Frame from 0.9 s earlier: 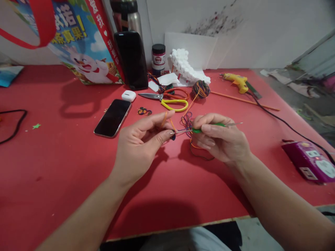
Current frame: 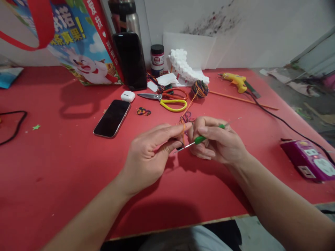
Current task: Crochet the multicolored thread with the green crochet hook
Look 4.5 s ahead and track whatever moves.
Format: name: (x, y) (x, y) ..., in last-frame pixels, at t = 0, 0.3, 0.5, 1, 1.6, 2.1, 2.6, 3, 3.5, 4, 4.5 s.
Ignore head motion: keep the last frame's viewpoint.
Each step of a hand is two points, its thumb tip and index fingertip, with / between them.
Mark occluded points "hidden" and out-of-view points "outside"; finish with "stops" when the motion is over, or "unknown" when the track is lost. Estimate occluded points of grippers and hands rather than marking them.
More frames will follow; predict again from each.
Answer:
green crochet hook: (208, 133) (205, 127) (202, 126) (201, 126) (198, 129) (202, 128) (200, 132) (200, 126) (196, 126) (196, 125) (199, 127)
multicolored thread crochet piece: (179, 146) (174, 137) (171, 132) (170, 133) (166, 129) (170, 129) (171, 133) (173, 129) (171, 130) (168, 129) (167, 129)
left hand: (177, 143)/(199, 125) (179, 133)/(176, 116) (178, 130)/(174, 116) (176, 129)/(171, 115) (170, 127)/(163, 108) (174, 126)/(166, 110) (172, 131)/(165, 110) (176, 129)/(167, 109) (173, 129)/(166, 111) (171, 127)/(163, 110) (169, 124)/(163, 112)
right hand: (197, 128)/(204, 139) (201, 117)/(192, 127) (196, 118)/(186, 121) (193, 120)/(184, 122) (193, 123)/(182, 123) (196, 123)/(185, 118) (196, 129)/(185, 127) (195, 120)/(186, 121) (192, 120)/(183, 122) (190, 120)/(184, 123) (189, 122)/(182, 121)

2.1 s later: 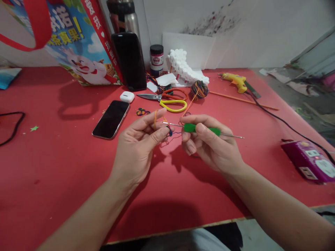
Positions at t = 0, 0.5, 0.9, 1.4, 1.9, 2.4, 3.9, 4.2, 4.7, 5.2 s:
left hand: (174, 128)/(166, 111) (172, 133)/(165, 111) (176, 131)/(167, 110) (172, 131)/(165, 112) (171, 129)/(162, 111) (169, 125)/(163, 114) (167, 125)/(162, 112) (168, 125)/(162, 112) (172, 129)/(166, 111) (172, 131)/(164, 109)
right hand: (197, 125)/(185, 120) (197, 132)/(185, 129) (196, 122)/(186, 122) (192, 121)/(183, 123) (190, 122)/(184, 124) (189, 124)/(182, 122) (187, 128)/(182, 126) (185, 130)/(180, 128) (187, 130)/(183, 123) (190, 129)/(185, 124)

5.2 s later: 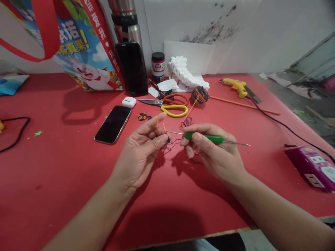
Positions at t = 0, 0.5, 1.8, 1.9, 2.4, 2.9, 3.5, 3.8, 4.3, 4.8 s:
green crochet hook: (204, 138) (203, 135) (216, 136) (218, 137) (217, 136) (217, 133) (218, 133) (217, 133) (218, 135) (209, 133)
multicolored thread crochet piece: (168, 139) (166, 141) (168, 155) (170, 158) (172, 158) (177, 152) (176, 152) (177, 152) (176, 153) (174, 144)
left hand: (173, 138)/(166, 115) (172, 138)/(169, 114) (177, 151)/(190, 131) (178, 153)/(192, 135) (181, 155)/(192, 135) (183, 150)/(182, 126) (182, 150)/(182, 125) (183, 150)/(182, 125) (184, 151)/(182, 126) (180, 142)/(175, 117)
right hand: (192, 135)/(186, 131) (196, 132)/(189, 130) (210, 136)/(200, 138) (212, 137)/(202, 139) (212, 136)/(202, 139) (210, 132)/(201, 134) (211, 133)/(202, 135) (211, 133)/(201, 135) (209, 135)/(201, 137) (197, 130)/(192, 133)

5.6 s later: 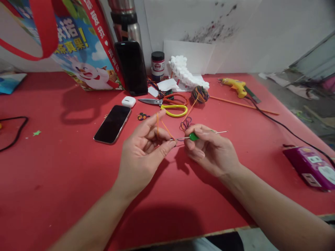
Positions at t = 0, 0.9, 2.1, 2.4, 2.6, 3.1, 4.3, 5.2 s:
green crochet hook: (200, 135) (198, 136) (217, 138) (216, 150) (208, 155) (195, 172) (211, 140) (205, 134)
multicolored thread crochet piece: (173, 142) (176, 141) (178, 149) (174, 143) (171, 142) (169, 137) (172, 146) (176, 140)
left hand: (177, 140)/(166, 110) (182, 140)/(166, 112) (181, 150)/(175, 120) (180, 145)/(163, 117) (182, 142)/(163, 118) (177, 136)/(155, 110) (177, 144)/(171, 115) (175, 140)/(172, 115)
right hand: (194, 132)/(189, 133) (191, 129)/(186, 131) (199, 132)/(193, 143) (193, 144)/(182, 149) (187, 153)/(175, 148) (180, 154)/(166, 143) (189, 143)/(186, 145) (195, 131)/(187, 131)

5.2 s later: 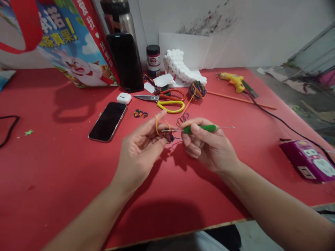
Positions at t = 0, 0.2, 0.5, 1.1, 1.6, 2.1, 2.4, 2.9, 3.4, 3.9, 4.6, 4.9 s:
green crochet hook: (200, 129) (199, 130) (199, 132) (196, 134) (197, 137) (201, 155) (193, 164) (191, 144) (196, 139) (190, 157) (192, 143) (196, 143)
multicolored thread crochet piece: (171, 136) (170, 138) (169, 138) (164, 133) (169, 137) (171, 141) (168, 141) (168, 138) (164, 135) stops
left hand: (170, 136)/(167, 111) (172, 135)/(166, 110) (173, 134)/(159, 106) (160, 122)/(153, 106) (171, 132)/(157, 105) (176, 136)/(158, 103) (174, 132)/(157, 103) (172, 133)/(158, 105) (167, 130)/(152, 101) (171, 131)/(156, 103) (169, 132)/(155, 103) (168, 133)/(154, 103)
right hand: (190, 127)/(182, 127) (190, 128)/(182, 128) (190, 128)/(181, 127) (186, 131)/(177, 126) (186, 136)/(176, 128) (181, 144)/(165, 138) (176, 151)/(160, 132) (178, 144)/(172, 129) (184, 138)/(178, 132) (172, 150)/(158, 140) (178, 144)/(169, 135) (182, 141)/(174, 136)

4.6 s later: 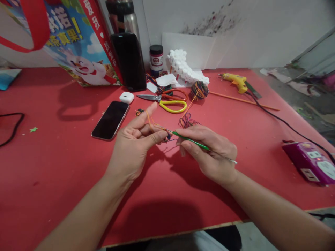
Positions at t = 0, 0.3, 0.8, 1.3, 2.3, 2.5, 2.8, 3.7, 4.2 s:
green crochet hook: (195, 142) (199, 142) (207, 137) (216, 133) (218, 128) (219, 125) (222, 123) (215, 124) (215, 124)
multicolored thread crochet piece: (167, 135) (167, 135) (167, 136) (167, 139) (168, 144) (166, 145) (167, 146) (169, 140) (169, 140)
left hand: (172, 131)/(158, 102) (171, 132)/(157, 102) (172, 132)/(159, 102) (174, 135)/(165, 105) (174, 142)/(175, 114) (174, 144)/(176, 116) (172, 144)/(175, 115) (177, 138)/(175, 131) (178, 137)/(177, 131)
right hand: (180, 144)/(172, 134) (185, 140)/(177, 135) (194, 135)/(189, 130) (201, 132)/(198, 131) (200, 127)/(201, 134) (202, 125)/(207, 132) (203, 124)/(208, 130) (200, 119)/(207, 129) (200, 121)/(207, 130)

